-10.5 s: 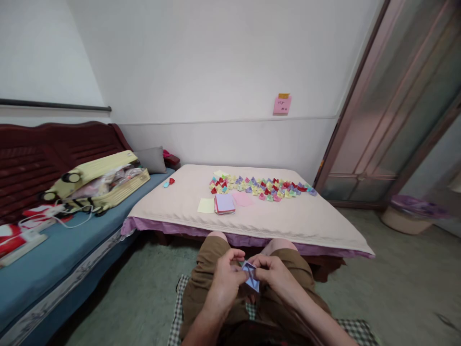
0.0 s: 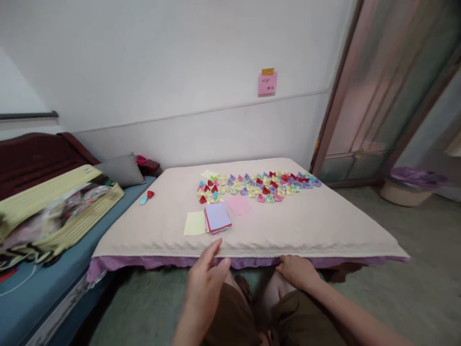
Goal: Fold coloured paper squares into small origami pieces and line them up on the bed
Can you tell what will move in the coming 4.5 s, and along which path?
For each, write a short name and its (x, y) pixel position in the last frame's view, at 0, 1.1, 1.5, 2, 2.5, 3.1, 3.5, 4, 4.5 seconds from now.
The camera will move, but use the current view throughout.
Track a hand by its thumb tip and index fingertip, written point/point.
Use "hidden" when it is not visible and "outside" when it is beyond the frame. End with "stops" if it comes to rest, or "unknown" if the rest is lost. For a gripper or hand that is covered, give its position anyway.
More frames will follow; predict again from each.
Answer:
lavender paper sheet: (218, 215) (216, 219) (216, 220) (250, 227) (228, 220) (213, 215) (221, 214) (247, 319) outside
red paper square: hidden (222, 207) (225, 219) (231, 245) (224, 225) (218, 210) (214, 222) stops
right hand: (280, 265)/(283, 264) (219, 230)/(217, 232) (222, 230)/(219, 231) (243, 228)/(241, 226) unknown

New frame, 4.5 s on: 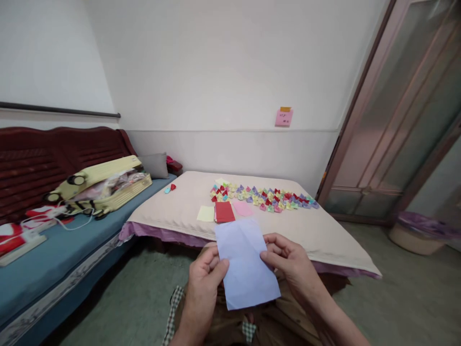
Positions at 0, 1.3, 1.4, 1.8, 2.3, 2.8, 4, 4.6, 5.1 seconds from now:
lavender paper sheet: (245, 262) (244, 290) (242, 274) (238, 272) (233, 268) (235, 253) (245, 252) (237, 258) (239, 261)
left hand: (230, 259)/(229, 246) (226, 257)/(213, 233) (220, 250)/(212, 233) (234, 266)/(229, 246) (222, 254)/(213, 236) (225, 257)/(213, 238) (235, 274)/(234, 258) (230, 259)/(234, 275) (231, 261)/(236, 278)
right hand: (260, 251)/(259, 246) (254, 284)/(245, 273) (254, 271)/(247, 262) (252, 263)/(249, 247) (255, 265)/(248, 237) (257, 265)/(254, 235) (252, 265)/(244, 256) (252, 257)/(252, 238) (261, 289)/(243, 272)

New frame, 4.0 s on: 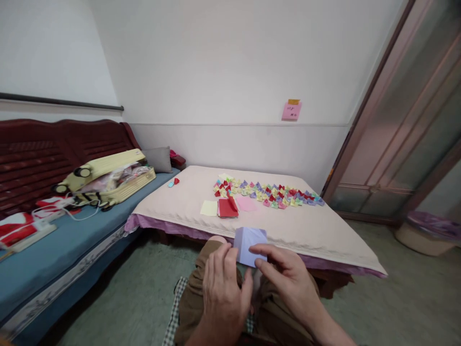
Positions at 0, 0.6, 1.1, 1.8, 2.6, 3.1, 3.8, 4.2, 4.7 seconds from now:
lavender paper sheet: (251, 246) (242, 252) (244, 255) (245, 250) (247, 249) (238, 247) (250, 251) (245, 249) (245, 250)
left hand: (240, 268)/(239, 252) (234, 252)/(238, 268) (236, 255)/(240, 271) (242, 261)/(247, 277) (247, 263)/(248, 267) (232, 250)/(230, 249) (236, 273)/(244, 261) (236, 270)/(242, 265) (239, 262)/(220, 240)
right hand: (258, 260)/(250, 250) (258, 252)/(257, 233) (266, 284)/(249, 267) (260, 260)/(268, 269) (257, 256)/(266, 241) (259, 262)/(267, 239) (263, 270)/(259, 267) (254, 258)/(259, 266) (250, 255)/(260, 250)

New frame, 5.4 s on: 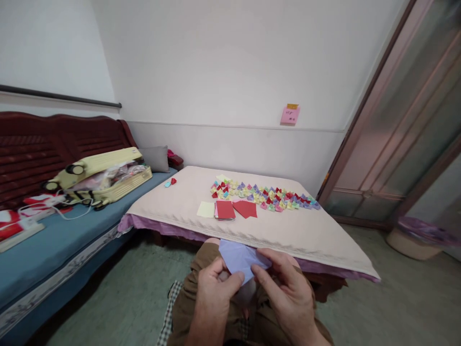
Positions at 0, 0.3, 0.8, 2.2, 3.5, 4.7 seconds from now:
lavender paper sheet: (242, 259) (242, 257) (242, 258) (245, 265) (248, 265) (248, 283)
left hand: (248, 272)/(245, 257) (247, 270)/(244, 256) (245, 270)/(243, 259) (234, 269)/(238, 268) (227, 268)/(238, 270) (240, 282)/(246, 277)
right hand: (257, 265)/(258, 251) (258, 267)/(264, 253) (255, 265)/(260, 255) (258, 270)/(254, 276) (262, 266)/(259, 268) (251, 263)/(250, 241)

